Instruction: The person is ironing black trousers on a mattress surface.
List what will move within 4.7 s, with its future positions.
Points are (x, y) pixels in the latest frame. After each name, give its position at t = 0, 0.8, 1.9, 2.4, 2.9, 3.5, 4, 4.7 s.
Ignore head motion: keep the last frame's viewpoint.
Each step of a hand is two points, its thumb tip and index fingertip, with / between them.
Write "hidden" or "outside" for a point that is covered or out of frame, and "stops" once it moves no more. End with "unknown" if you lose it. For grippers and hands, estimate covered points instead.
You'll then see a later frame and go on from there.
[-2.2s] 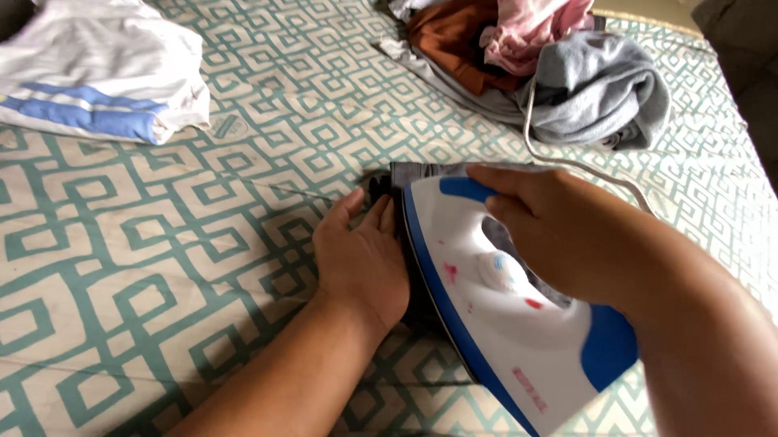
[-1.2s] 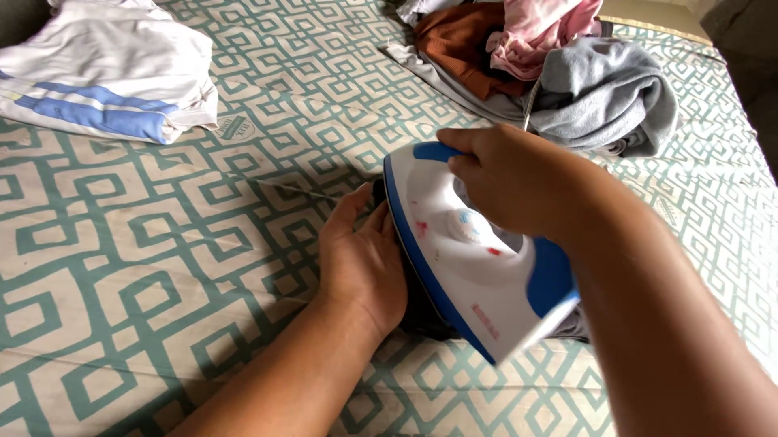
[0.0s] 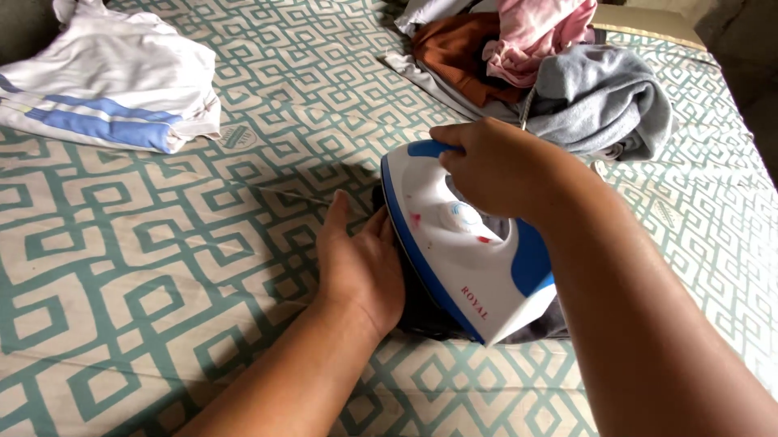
white and blue clothes iron: (467, 233) (537, 289) (599, 276) (463, 234) (475, 225) (535, 267) (523, 186) (509, 240)
folded black trousers: (423, 294) (423, 294) (480, 268) (360, 234) (368, 229) (388, 234) (386, 226) (383, 232)
left hand: (340, 191)/(411, 191) (347, 194)/(412, 194) (423, 198)/(377, 192) (311, 131)/(282, 110) (294, 161)/(267, 144) (299, 161)/(272, 147) (295, 159)/(267, 148) (293, 164)/(265, 151)
right hand: (447, 163)/(436, 139) (515, 212)/(489, 173) (587, 203)/(575, 184) (430, 165)/(424, 134) (452, 164)/(444, 135) (518, 210)/(501, 162) (508, 145)/(492, 109) (495, 180)/(484, 150)

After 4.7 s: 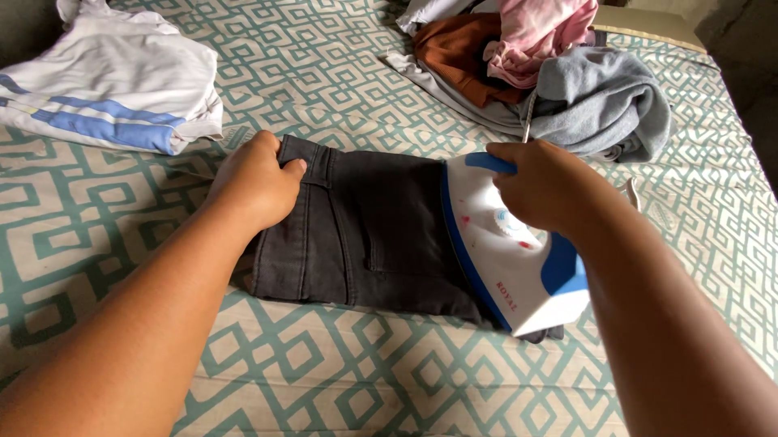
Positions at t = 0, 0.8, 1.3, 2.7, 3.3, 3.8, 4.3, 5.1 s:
white and blue clothes iron: (513, 240) (542, 198) (470, 232) (444, 172) (468, 171) (471, 174) (493, 201) (510, 236)
folded black trousers: (389, 231) (394, 227) (374, 236) (384, 235) (385, 234) (386, 233) (387, 229) (392, 227)
right hand: (499, 181)/(490, 151) (533, 150)/(519, 110) (443, 185)/(428, 145) (411, 137)/(428, 120) (446, 144)/(442, 103) (454, 152)/(456, 132) (508, 176)/(495, 157) (500, 176)/(510, 186)

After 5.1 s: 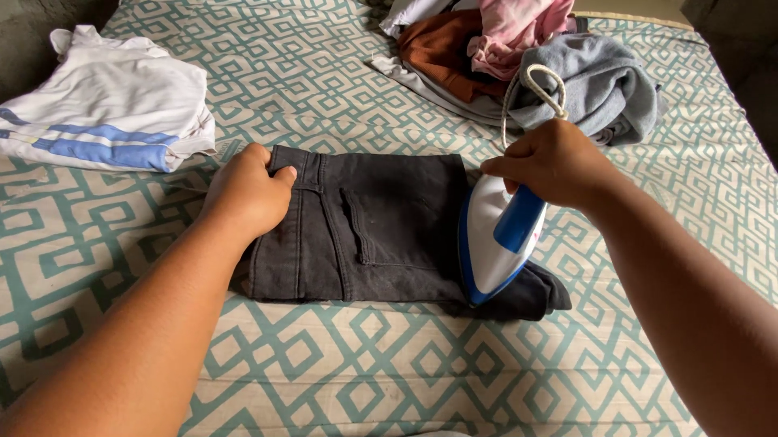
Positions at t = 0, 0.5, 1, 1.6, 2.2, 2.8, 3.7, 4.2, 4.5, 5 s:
white and blue clothes iron: (503, 228) (529, 237) (527, 252) (517, 247) (505, 210) (486, 216) (440, 200) (448, 207) (497, 217) (527, 252)
folded black trousers: (387, 228) (387, 230) (388, 232) (389, 226) (387, 221) (381, 217) (352, 159) (334, 163) (351, 183) (391, 187)
left hand: (293, 171)/(267, 165) (292, 171)/(265, 163) (294, 171)/(269, 165) (293, 168)/(268, 159) (294, 165)/(271, 158) (299, 156)/(275, 148) (263, 142)/(247, 141) (239, 158)/(236, 167) (260, 173)/(238, 189) (378, 235)/(377, 253)
right hand: (488, 169)/(499, 179) (522, 189)/(536, 203) (522, 186)/(531, 201) (529, 158)/(531, 178) (540, 114)/(538, 139) (456, 188)/(489, 192) (418, 159)/(426, 139) (402, 170)/(395, 135) (469, 182)/(456, 153) (503, 187)/(485, 145)

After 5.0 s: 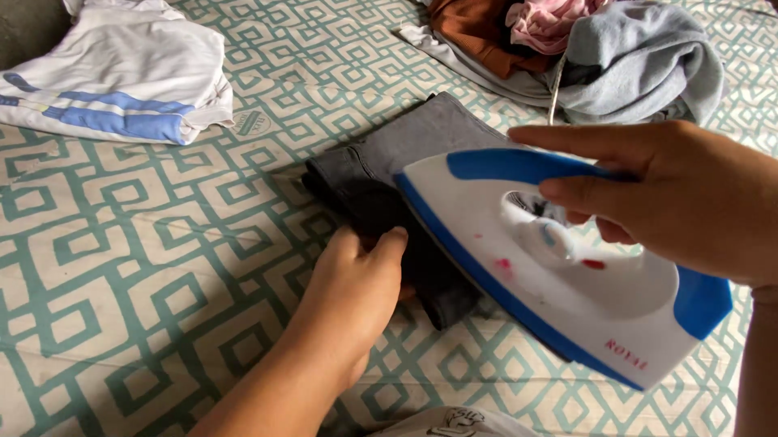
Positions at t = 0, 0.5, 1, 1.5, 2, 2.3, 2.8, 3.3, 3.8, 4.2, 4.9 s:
white and blue clothes iron: (565, 257) (412, 228) (435, 234) (447, 252) (473, 284) (430, 230) (456, 264) (471, 268) (450, 232) (560, 230) (514, 250)
folded black trousers: (419, 182) (402, 199) (402, 199) (402, 199) (402, 199) (402, 199) (402, 199) (402, 199) (421, 205) (361, 195) (362, 206)
left hand: (400, 231)/(397, 247) (283, 200)/(365, 205) (301, 205)/(368, 215) (302, 200)/(363, 214) (304, 200)/(374, 214) (302, 209)/(363, 218) (312, 208)/(369, 217) (307, 211)/(369, 215) (369, 233)/(375, 219) (277, 177)/(284, 169) (281, 138)/(257, 166)
right hand: (544, 184)/(525, 133) (385, 169)/(362, 127) (404, 173)/(381, 137) (423, 201)/(402, 150) (434, 226)/(409, 175) (401, 172)/(380, 131) (434, 215)/(407, 169) (439, 213)/(413, 163) (420, 165)/(400, 120) (533, 183)/(504, 130) (477, 205)/(464, 172)

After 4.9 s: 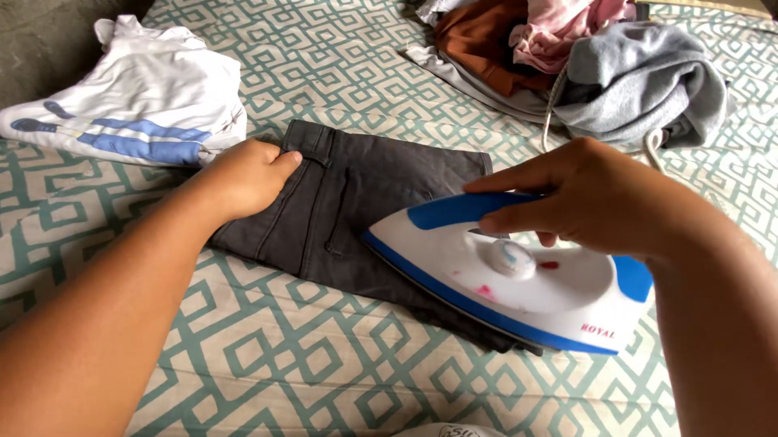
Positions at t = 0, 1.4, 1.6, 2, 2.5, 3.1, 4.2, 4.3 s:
white and blue clothes iron: (515, 267) (455, 199) (443, 222) (467, 213) (460, 219) (471, 211) stops
folded black trousers: (371, 221) (366, 223) (361, 236) (367, 223) stops
right hand: (479, 223)/(467, 190) (432, 148)/(436, 116) (411, 197)/(392, 145) (441, 163)/(429, 127) (432, 175)/(417, 140) (466, 217)/(433, 125) (450, 201)/(441, 129) (455, 198)/(448, 131)

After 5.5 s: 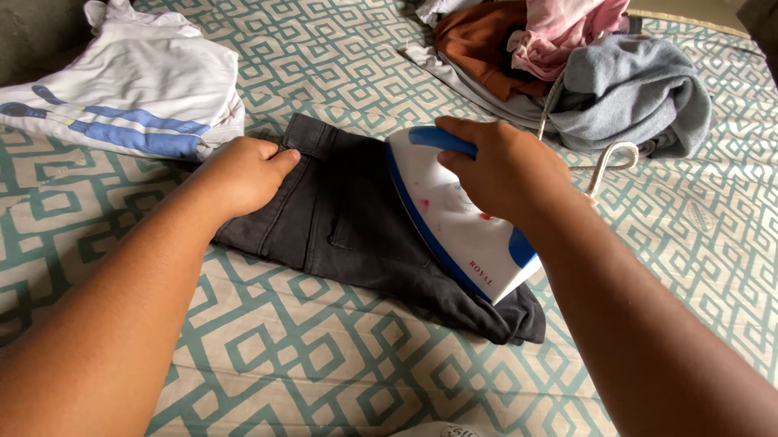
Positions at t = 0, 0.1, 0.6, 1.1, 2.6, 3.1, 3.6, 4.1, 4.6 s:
white and blue clothes iron: (464, 209) (461, 206) (440, 205) (499, 239) (510, 233) (513, 233) (449, 217) (448, 213) (458, 223)
folded black trousers: (370, 223) (368, 224) (364, 230) (370, 226) (383, 233) stops
left hand: (294, 155)/(275, 177) (294, 155)/(272, 180) (290, 154)/(276, 176) (292, 154)/(273, 182) (429, 208)/(402, 168) (408, 204)/(396, 167) (344, 185)/(339, 155) (299, 168)/(314, 148) (283, 166)/(299, 149)
right hand: (437, 160)/(433, 125) (435, 161)/(424, 125) (410, 166)/(393, 126) (466, 189)/(463, 150) (488, 179)/(491, 147) (486, 182)/(485, 148) (420, 169)/(414, 130) (422, 174)/(409, 133) (423, 176)/(418, 140)

